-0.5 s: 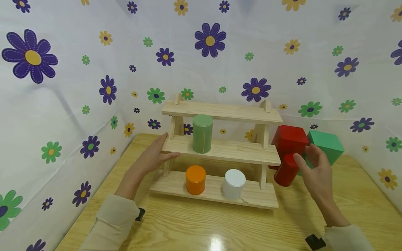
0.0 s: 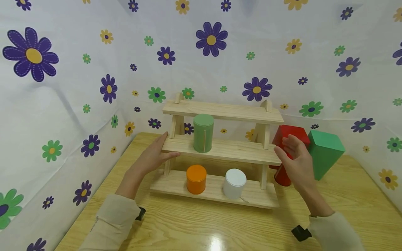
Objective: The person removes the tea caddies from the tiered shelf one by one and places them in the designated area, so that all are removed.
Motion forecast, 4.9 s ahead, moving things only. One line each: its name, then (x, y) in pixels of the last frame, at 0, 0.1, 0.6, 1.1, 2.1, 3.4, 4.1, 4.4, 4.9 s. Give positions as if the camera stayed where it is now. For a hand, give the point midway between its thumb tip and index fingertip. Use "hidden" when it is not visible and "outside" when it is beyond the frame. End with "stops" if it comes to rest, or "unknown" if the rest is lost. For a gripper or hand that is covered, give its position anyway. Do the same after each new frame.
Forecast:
light green cylindrical tea caddy: (203, 133) (203, 133) (203, 133) (203, 133) (203, 133) (217, 134) (233, 136) (241, 137) (253, 138)
right hand: (280, 140) (274, 139) (245, 133) (225, 133) (203, 128) (215, 129) (232, 131) (239, 132) (251, 133)

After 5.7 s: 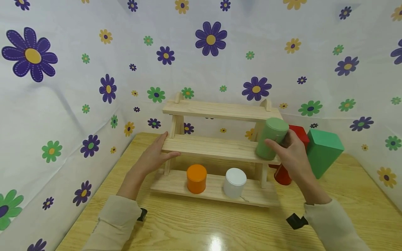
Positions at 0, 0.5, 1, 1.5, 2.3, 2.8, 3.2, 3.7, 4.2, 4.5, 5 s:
light green cylindrical tea caddy: (271, 139) (279, 140) (291, 142) (302, 143) (319, 146) (331, 150) (340, 152) (345, 154) (340, 159) (335, 164) (327, 171)
right hand: (271, 133) (278, 134) (290, 136) (301, 137) (317, 141) (328, 146) (336, 146) (342, 148) (335, 153) (326, 160) (323, 166)

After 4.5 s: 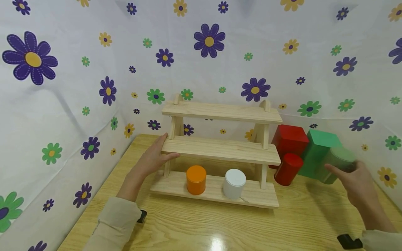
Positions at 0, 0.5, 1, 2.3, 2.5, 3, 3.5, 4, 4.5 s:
light green cylindrical tea caddy: (335, 165) (326, 171) (321, 175) stops
right hand: (326, 160) (322, 167) (319, 170) (320, 172) (328, 174) (335, 181) (325, 183) (311, 182) (295, 181)

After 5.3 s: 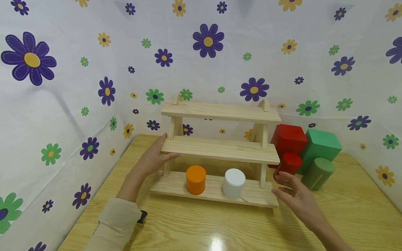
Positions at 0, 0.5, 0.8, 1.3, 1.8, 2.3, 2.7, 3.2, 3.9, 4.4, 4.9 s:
white round tea caddy: (234, 184) (234, 184) (234, 184) (234, 184) (234, 184) (233, 184) (234, 184) (241, 186) (250, 187) (259, 187) (272, 187)
right hand: (273, 178) (262, 179) (259, 179) (247, 181) (234, 179) (230, 178) (231, 178) (237, 179) (246, 180) (256, 179) (270, 179)

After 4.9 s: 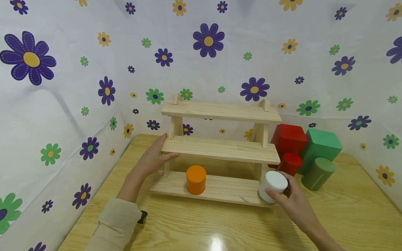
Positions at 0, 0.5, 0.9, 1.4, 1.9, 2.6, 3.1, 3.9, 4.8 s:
white round tea caddy: (273, 187) (285, 188) (292, 188) (298, 188) (296, 189) (294, 190) (293, 192) (290, 195) (290, 196)
right hand: (270, 178) (282, 179) (289, 179) (295, 180) (294, 180) (292, 182) (291, 184) (287, 187) (289, 187)

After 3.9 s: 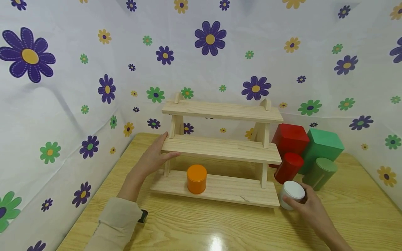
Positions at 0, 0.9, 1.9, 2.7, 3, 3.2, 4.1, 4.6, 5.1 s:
right hand: (288, 187) (290, 187) (288, 172) (265, 177) (256, 177) (249, 178) (222, 179) (211, 177) (202, 176)

